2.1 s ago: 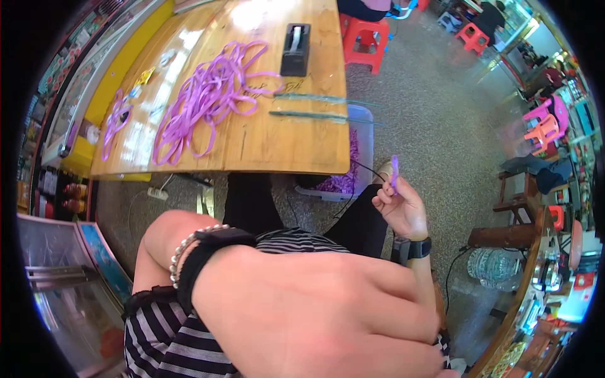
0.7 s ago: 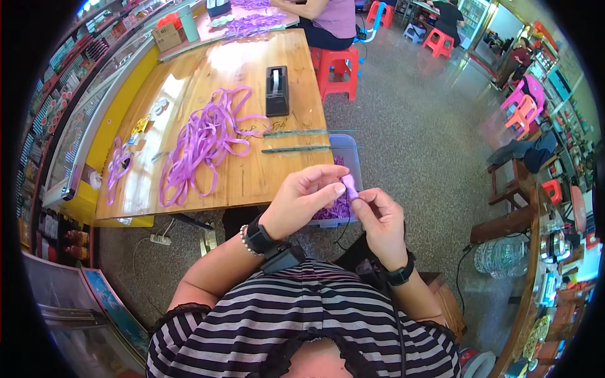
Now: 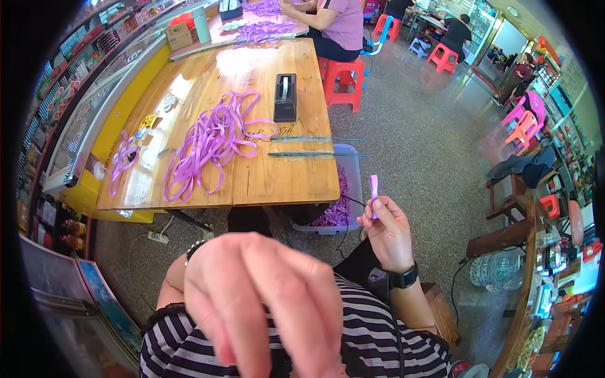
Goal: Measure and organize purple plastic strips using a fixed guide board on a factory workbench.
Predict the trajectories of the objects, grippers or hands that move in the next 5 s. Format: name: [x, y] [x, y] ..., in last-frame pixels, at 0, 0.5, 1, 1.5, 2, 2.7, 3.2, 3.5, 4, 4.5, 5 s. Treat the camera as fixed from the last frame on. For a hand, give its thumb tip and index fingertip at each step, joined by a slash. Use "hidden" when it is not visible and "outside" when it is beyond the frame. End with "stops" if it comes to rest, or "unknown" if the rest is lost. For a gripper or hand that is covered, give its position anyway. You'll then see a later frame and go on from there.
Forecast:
small folded purple strip bundle: [374, 195] [375, 183] [361, 175] [349, 176] [367, 182] hidden hidden hidden hidden hidden hidden
left hand: [216, 356]/[262, 376] [251, 327]/[289, 337] [353, 182]/[361, 178] [345, 173]/[351, 178] [320, 177]/[325, 175] [314, 181]/[319, 177] [316, 181]/[322, 177] [317, 180]/[323, 176] [318, 184]/[324, 179] [294, 179]/[299, 174] [224, 142]/[223, 134]
right hand: [380, 201]/[372, 201] [381, 190]/[374, 193] [365, 185]/[362, 186] [351, 184]/[347, 187] [368, 185]/[367, 191] [536, 223]/[476, 276] unknown

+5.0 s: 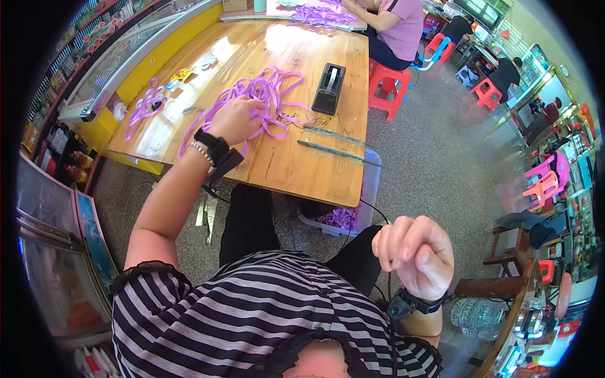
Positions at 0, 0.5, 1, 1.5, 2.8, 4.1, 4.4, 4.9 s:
knotted purple plastic strip loop: hidden hidden [261, 14] [240, 30] [380, 179] [378, 182] [382, 172] [397, 170]
long purple plastic strip loop: hidden hidden [276, 53] [271, 41] [315, 187] [320, 177] [303, 169] [282, 158]
left hand: [259, 116]/[260, 107] [282, 120]/[277, 116] outside outside [384, 182]/[364, 178] [302, 196]/[311, 171] [263, 193]/[288, 149] [235, 159]/[257, 120]
right hand: [430, 251]/[408, 257] [403, 237]/[392, 240] [383, 219]/[377, 228] [384, 218]/[378, 224] [398, 169]/[396, 136] [427, 182]/[416, 182] [449, 186]/[437, 183] [452, 185]/[436, 181]

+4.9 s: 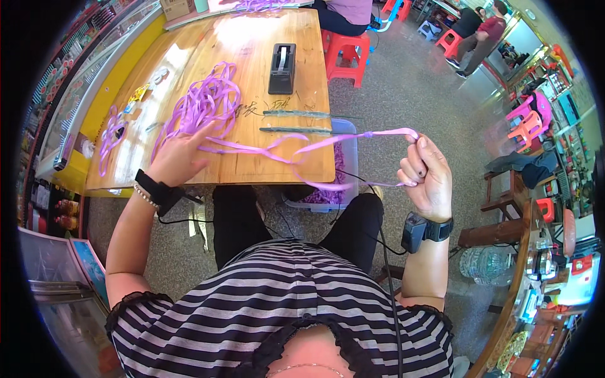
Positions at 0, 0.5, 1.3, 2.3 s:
knotted purple plastic strip loop: [364, 135] [366, 176] [392, 202] [365, 170]
long purple plastic strip loop: [251, 150] [265, 141] [241, 147] [241, 147]
left hand: [203, 164]/[214, 119] [254, 154]/[265, 132] [377, 194]/[375, 206] [353, 172]/[357, 174]
right hand: [426, 138]/[408, 138] [380, 177]/[369, 169] [410, 203]/[416, 179] [377, 172]/[374, 161]

